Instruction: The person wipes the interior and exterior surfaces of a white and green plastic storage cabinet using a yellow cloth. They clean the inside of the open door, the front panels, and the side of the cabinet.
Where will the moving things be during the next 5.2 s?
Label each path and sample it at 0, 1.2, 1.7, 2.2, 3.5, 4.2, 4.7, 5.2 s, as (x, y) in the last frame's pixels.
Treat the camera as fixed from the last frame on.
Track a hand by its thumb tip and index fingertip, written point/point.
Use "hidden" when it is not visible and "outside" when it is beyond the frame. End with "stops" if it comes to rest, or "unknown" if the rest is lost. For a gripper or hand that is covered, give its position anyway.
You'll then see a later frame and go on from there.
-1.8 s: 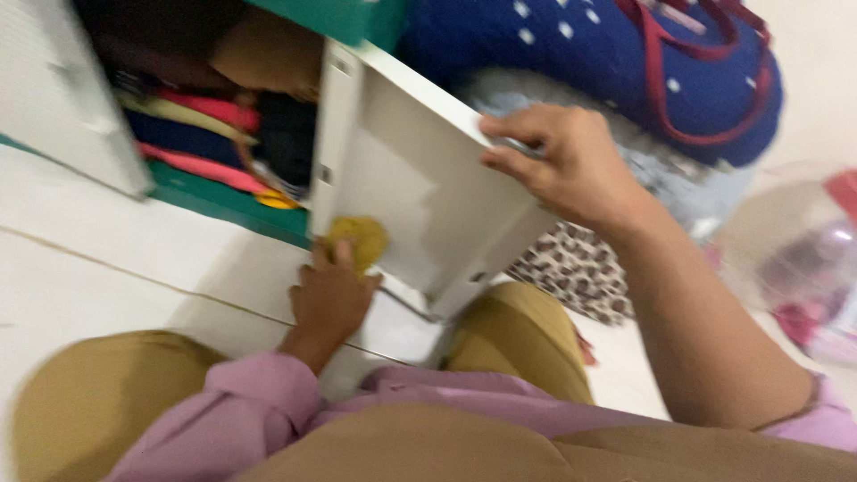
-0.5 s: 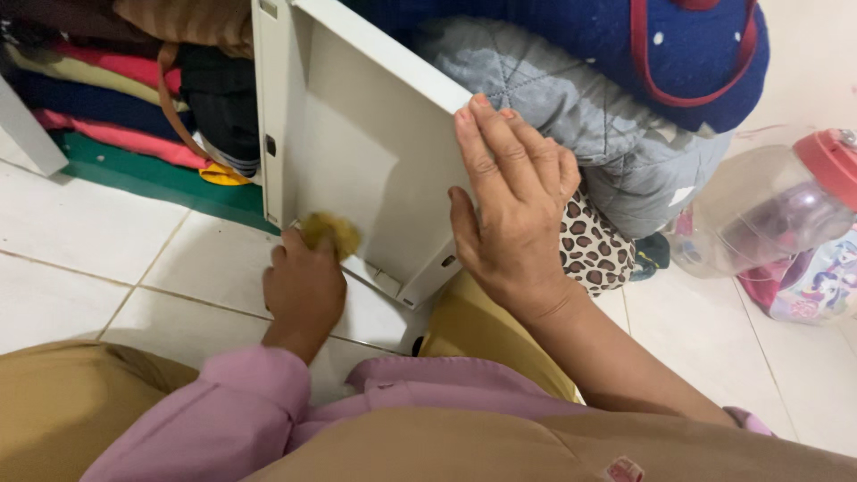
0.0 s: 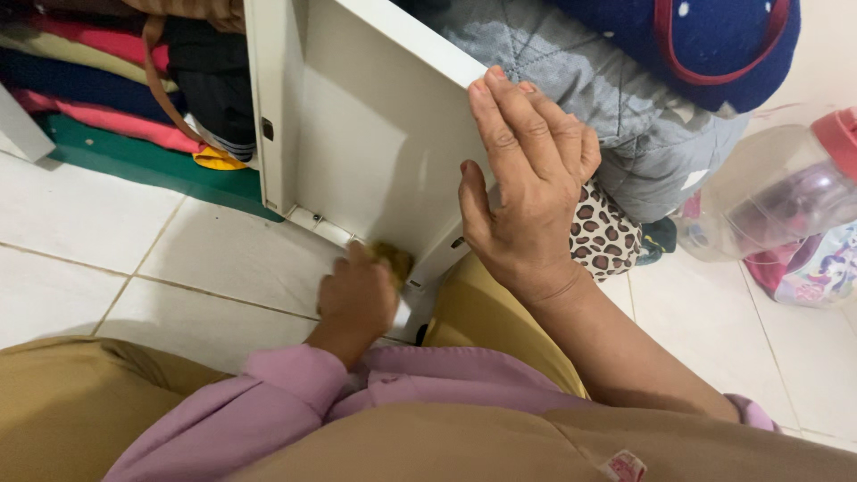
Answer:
yellow cloth: (390, 261) (389, 272) (376, 245) (385, 259) (282, 331) (387, 310) (390, 310) (393, 319)
left hand: (388, 286)/(374, 278) (395, 286)/(384, 288) (378, 272)/(365, 245) (391, 284)/(374, 268) (371, 305)/(348, 283) (387, 253)/(384, 256) (389, 266)/(395, 244) (389, 273)/(381, 261)
right hand: (475, 165)/(479, 85) (477, 177)/(483, 102) (472, 178)/(482, 101) (472, 180)/(483, 102) (471, 186)/(478, 106) (462, 183)/(474, 101) (466, 183)/(475, 102) (469, 186)/(476, 101)

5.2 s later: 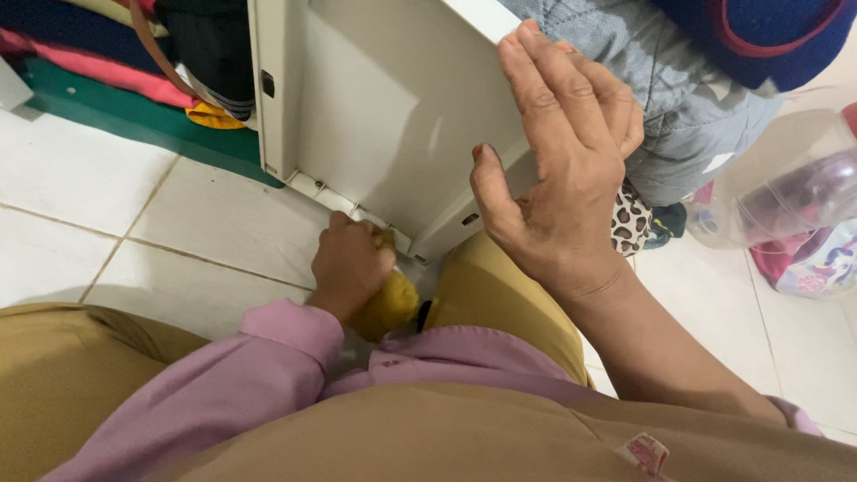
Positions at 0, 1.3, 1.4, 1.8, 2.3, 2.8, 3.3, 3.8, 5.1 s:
yellow cloth: (387, 300) (374, 314) (372, 300) (371, 300) (381, 301) (383, 298) (387, 310) (404, 283) (391, 312)
white plastic cabinet door: (384, 96) (381, 99) (382, 99) (377, 94) (383, 100) (384, 98) (383, 98) (378, 92) (399, 112)
left hand: (385, 251)/(376, 238) (380, 263)/(382, 247) (376, 256)/(363, 222) (369, 246)/(362, 234) (375, 245)/(374, 225) (377, 253)/(364, 220) (390, 259)/(386, 242) (402, 242)/(382, 220) (398, 267)/(388, 235)
right hand: (490, 160)/(511, 54) (518, 160)/(512, 53) (517, 162)/(511, 55) (512, 160)/(506, 48) (509, 161)/(504, 52) (509, 164)/(506, 52) (508, 164)/(506, 49) (507, 165)/(503, 47) (528, 172)/(561, 59)

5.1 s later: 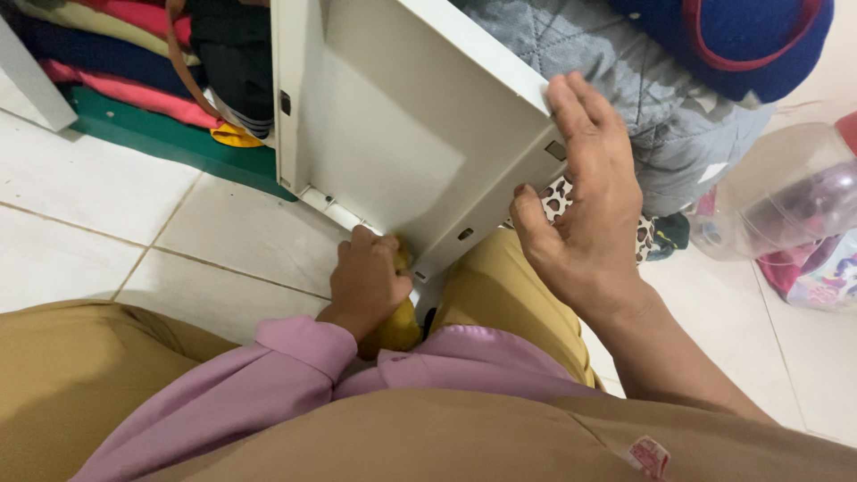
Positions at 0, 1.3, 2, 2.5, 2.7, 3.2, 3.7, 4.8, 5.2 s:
yellow cloth: (396, 321) hidden (363, 275) (368, 297) (364, 279) (345, 251) (334, 270) (322, 303) (323, 296)
left hand: (404, 277)/(395, 246) (379, 297)/(365, 286) (348, 227)/(327, 200) (366, 240)/(359, 238) (354, 234)/(329, 206) (338, 207)/(325, 197) (332, 213)/(335, 203) (315, 186)/(314, 188) (323, 195)/(326, 189)
right hand: (529, 189)/(559, 84) (535, 174)/(550, 95) (536, 175)/(550, 92) (534, 173)/(548, 90) (535, 172)/(547, 91) (535, 170)/(552, 89) (535, 172)/(553, 89) (536, 166)/(557, 91) (533, 161)/(554, 85)

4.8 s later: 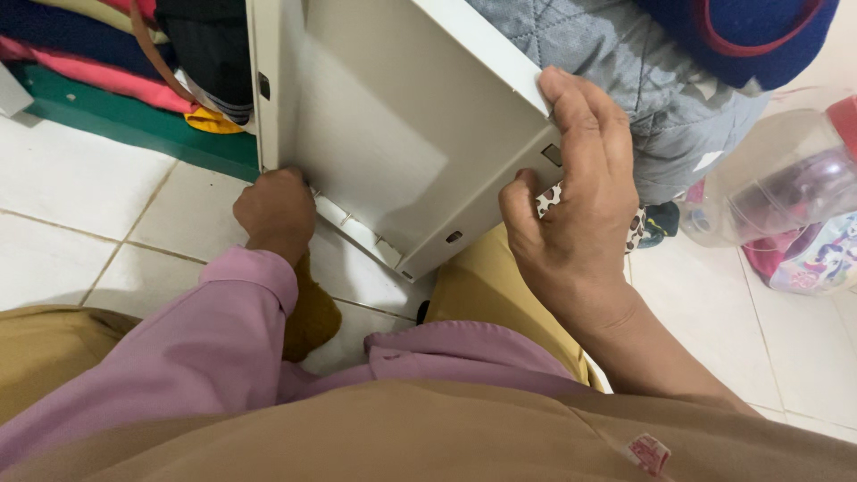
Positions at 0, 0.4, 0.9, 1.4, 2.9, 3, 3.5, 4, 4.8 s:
yellow cloth: (309, 311) (309, 304) (308, 305) (307, 309) (397, 327) (383, 322) (316, 294) (401, 153) (340, 118)
white plastic cabinet door: (394, 123) (392, 119) (392, 118) (393, 119) (394, 125) (392, 122) (386, 125) (389, 118) (375, 106)
left hand: (297, 188)/(296, 190) (305, 198)/(309, 191) (314, 198)/(311, 191) (299, 202)/(298, 193) (402, 278)/(407, 252) (398, 288)/(404, 250) (389, 284)/(390, 272) (415, 179)/(374, 102) (363, 146)/(342, 100)
right hand: (531, 170)/(554, 89) (528, 165)/(551, 83) (527, 163)/(552, 84) (527, 162)/(558, 84) (527, 168)/(557, 89) (527, 169)/(553, 88) (518, 169)/(544, 85) (527, 182)/(562, 67) (529, 182)/(538, 66)

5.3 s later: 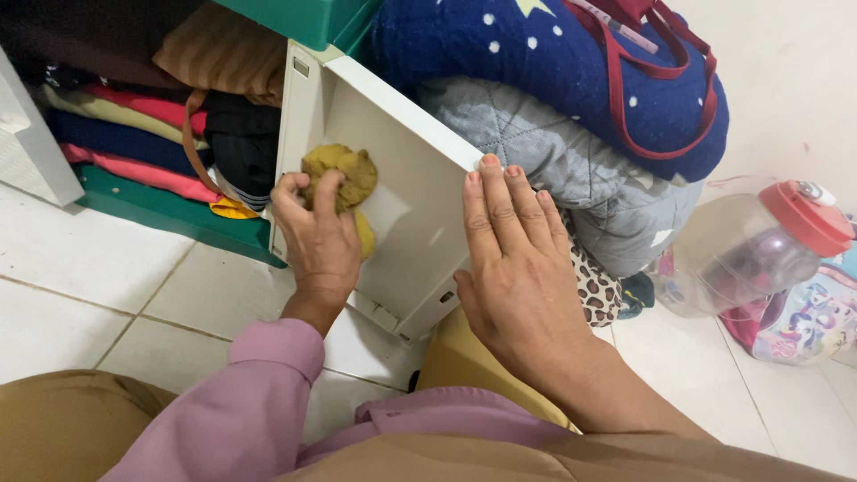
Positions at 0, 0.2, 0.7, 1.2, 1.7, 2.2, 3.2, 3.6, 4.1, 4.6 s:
yellow cloth: (343, 185) (371, 181) (341, 191) (431, 208) (330, 216) (338, 192) (386, 259) (387, 238) (364, 228) (410, 255)
left hand: (346, 211)/(346, 171) (382, 221)/(380, 179) (345, 219)/(339, 174) (416, 246)/(439, 218) (334, 238)/(319, 194) (342, 216)/(330, 168) (374, 239)/(375, 237) (380, 267)/(385, 224) (377, 239)/(335, 196) (390, 291)/(411, 257)
right hand: (463, 277)/(476, 176) (466, 272)/(480, 174) (500, 261)/(485, 171) (498, 261)/(480, 171) (496, 263)/(481, 167) (496, 264)/(489, 165) (491, 267)/(485, 177) (493, 268)/(484, 178) (490, 269)/(485, 173) (501, 269)/(491, 175)

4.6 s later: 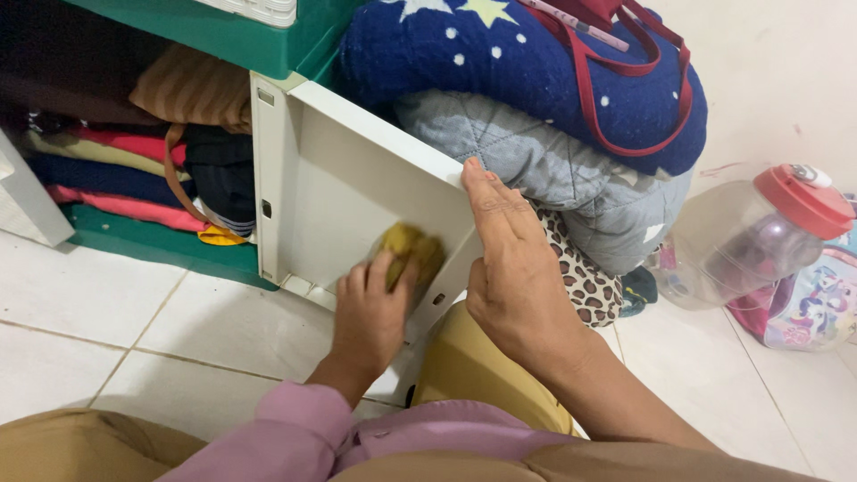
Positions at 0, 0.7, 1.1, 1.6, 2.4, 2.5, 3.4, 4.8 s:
yellow cloth: (411, 254) (423, 222) (321, 265) (276, 139) (296, 297) (318, 305) (413, 218) (329, 81)
white plastic cabinet door: (366, 208) (368, 200) (366, 199) (361, 198) (363, 187) (365, 186) (364, 195) (387, 237)
left hand: (396, 293)/(413, 257) (408, 261)/(422, 236) (328, 290)/(320, 255) (290, 186)/(248, 130) (304, 295)/(266, 270) (318, 286)/(283, 273) (401, 262)/(424, 221) (324, 136)/(325, 63)
right hand: (498, 259)/(474, 165) (498, 255)/(477, 160) (494, 256)/(472, 160) (484, 258)/(457, 167) (483, 249)/(454, 165) (485, 247)/(456, 165) (518, 245)/(486, 169) (501, 257)/(499, 205)

